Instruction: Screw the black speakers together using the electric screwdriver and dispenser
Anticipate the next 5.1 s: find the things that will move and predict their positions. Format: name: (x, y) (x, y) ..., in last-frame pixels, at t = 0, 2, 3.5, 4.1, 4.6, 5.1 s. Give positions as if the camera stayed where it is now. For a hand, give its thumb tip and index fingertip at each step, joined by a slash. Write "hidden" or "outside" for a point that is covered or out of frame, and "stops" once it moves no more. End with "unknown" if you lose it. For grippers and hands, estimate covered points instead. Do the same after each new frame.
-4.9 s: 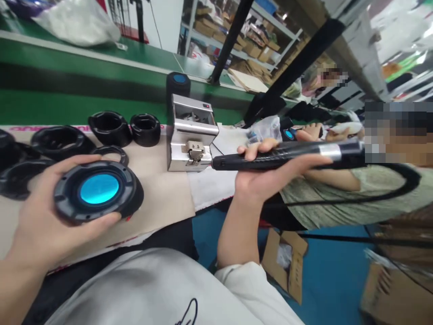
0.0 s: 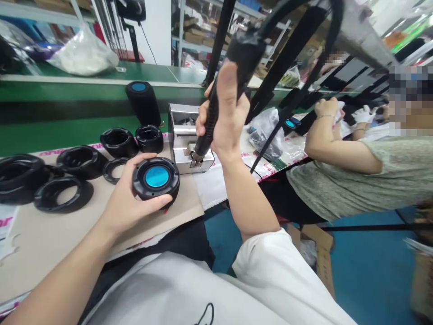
black electric screwdriver: (222, 95) hidden (229, 180) (116, 167) (113, 165) (153, 168)
black cylindrical speaker: (156, 181) (159, 188) (2, 115) stops
black cylindrical speaker: (143, 102) (143, 102) hidden (51, 243) (71, 240) (107, 215)
black plastic ring: (118, 170) (118, 170) (118, 170) (114, 174) (110, 178) (89, 172)
left hand: (172, 192)/(155, 157) (162, 209)/(139, 169) unknown

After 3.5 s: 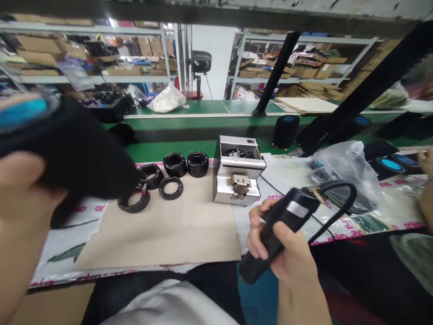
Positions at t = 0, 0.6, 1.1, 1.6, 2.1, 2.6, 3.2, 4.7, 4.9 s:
black electric screwdriver: (279, 233) (168, 184) (166, 182) (200, 207) (190, 226) (175, 241) (169, 224) (290, 145) (274, 144)
black cylindrical speaker: hidden (116, 241) (125, 242) (151, 230) (147, 234) (150, 230) (151, 229) (192, 213) (197, 211)
black plastic ring: (171, 188) (165, 191) (162, 194) (157, 196) (146, 222) (140, 232) (142, 231) (192, 212) (197, 210)
right hand: (270, 220)/(260, 212) (175, 198)/(168, 184) (170, 196)/(169, 183) (165, 218)/(182, 198) (158, 244)/(166, 221) (149, 267)/(145, 229) (142, 263)/(148, 210) (313, 125)/(265, 143) (281, 139)/(252, 145)

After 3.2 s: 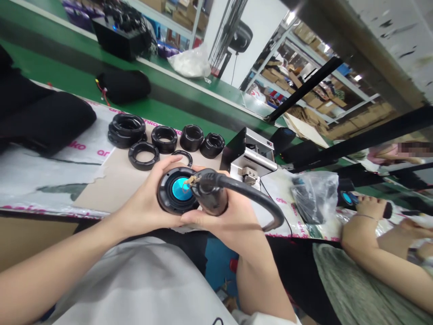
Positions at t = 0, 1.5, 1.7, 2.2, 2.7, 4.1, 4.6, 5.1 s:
black electric screwdriver: (211, 191) (341, 161) (324, 155) (349, 156) (377, 158) (349, 136) (337, 140) (350, 157)
black cylindrical speaker: (180, 190) (215, 188) (219, 187) stops
black plastic ring: (180, 190) (218, 187) (223, 186) stops
left hand: (193, 220)/(183, 157) (223, 202)/(221, 166) (228, 202)/(225, 167) (229, 204)/(225, 168) (226, 203)/(224, 168) (231, 204)/(228, 169) (232, 206)/(227, 168) (228, 207)/(227, 169)
right hand: (179, 216)/(191, 173) (391, 154)/(308, 150) (354, 154)/(291, 148) unknown

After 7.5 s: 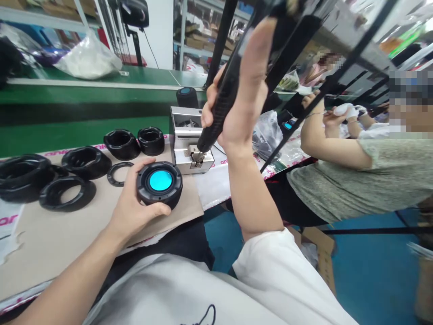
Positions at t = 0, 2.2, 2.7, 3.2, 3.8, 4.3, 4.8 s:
black electric screwdriver: (233, 77) (55, 62) (207, 148) (240, 166) (229, 183) (229, 184) (243, 171)
black cylindrical speaker: (160, 184) (165, 183) (167, 187) (113, 154) (47, 113) stops
black cylindrical speaker: (187, 97) (187, 97) (187, 97) (187, 97) (187, 97) (175, 57) (44, 224)
left hand: (177, 200)/(152, 160) (173, 196)/(160, 169) (180, 210)/(157, 170) unknown

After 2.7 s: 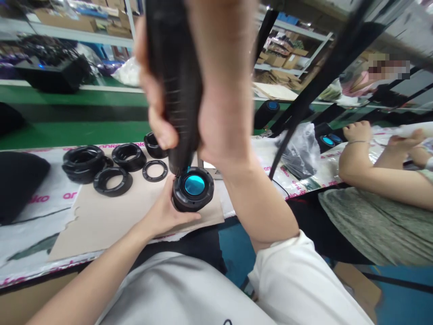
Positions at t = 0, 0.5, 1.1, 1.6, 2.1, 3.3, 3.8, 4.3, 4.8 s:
black electric screwdriver: (246, 158) (271, 180) (255, 195) (255, 196) (278, 186) (212, 173) (220, 185) (202, 202) (202, 180)
black cylindrical speaker: (193, 189) (150, 152) (107, 114) stops
black cylindrical speaker: (204, 106) (204, 106) (204, 106) (192, 88) (101, 203) (139, 212) (170, 206) (174, 195) (176, 195)
black plastic ring: (155, 170) (155, 170) (155, 170) (155, 170) (155, 170) (180, 174) (181, 179) (173, 193) (174, 193)

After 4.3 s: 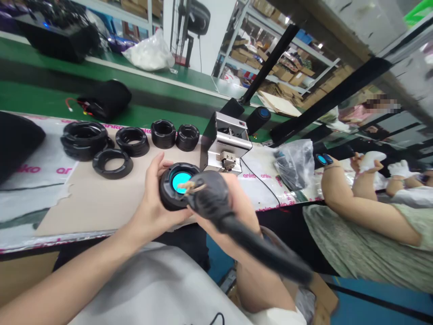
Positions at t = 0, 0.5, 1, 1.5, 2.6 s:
black electric screwdriver: (211, 197) (213, 175) (214, 176) (212, 175) (332, 134)
black cylindrical speaker: (179, 187) (180, 187) (181, 186) (181, 188) (195, 178)
black plastic ring: (181, 184) (181, 185) (182, 184) (182, 185) (196, 176)
left hand: (198, 209)/(165, 154) (193, 208)/(173, 157) (193, 207)/(174, 157) (195, 210)/(178, 160) (204, 189)/(199, 158)
right hand: (191, 208)/(200, 185) (185, 210)/(196, 165) (183, 204)/(200, 165) (183, 207)/(198, 167) (367, 117)/(305, 127)

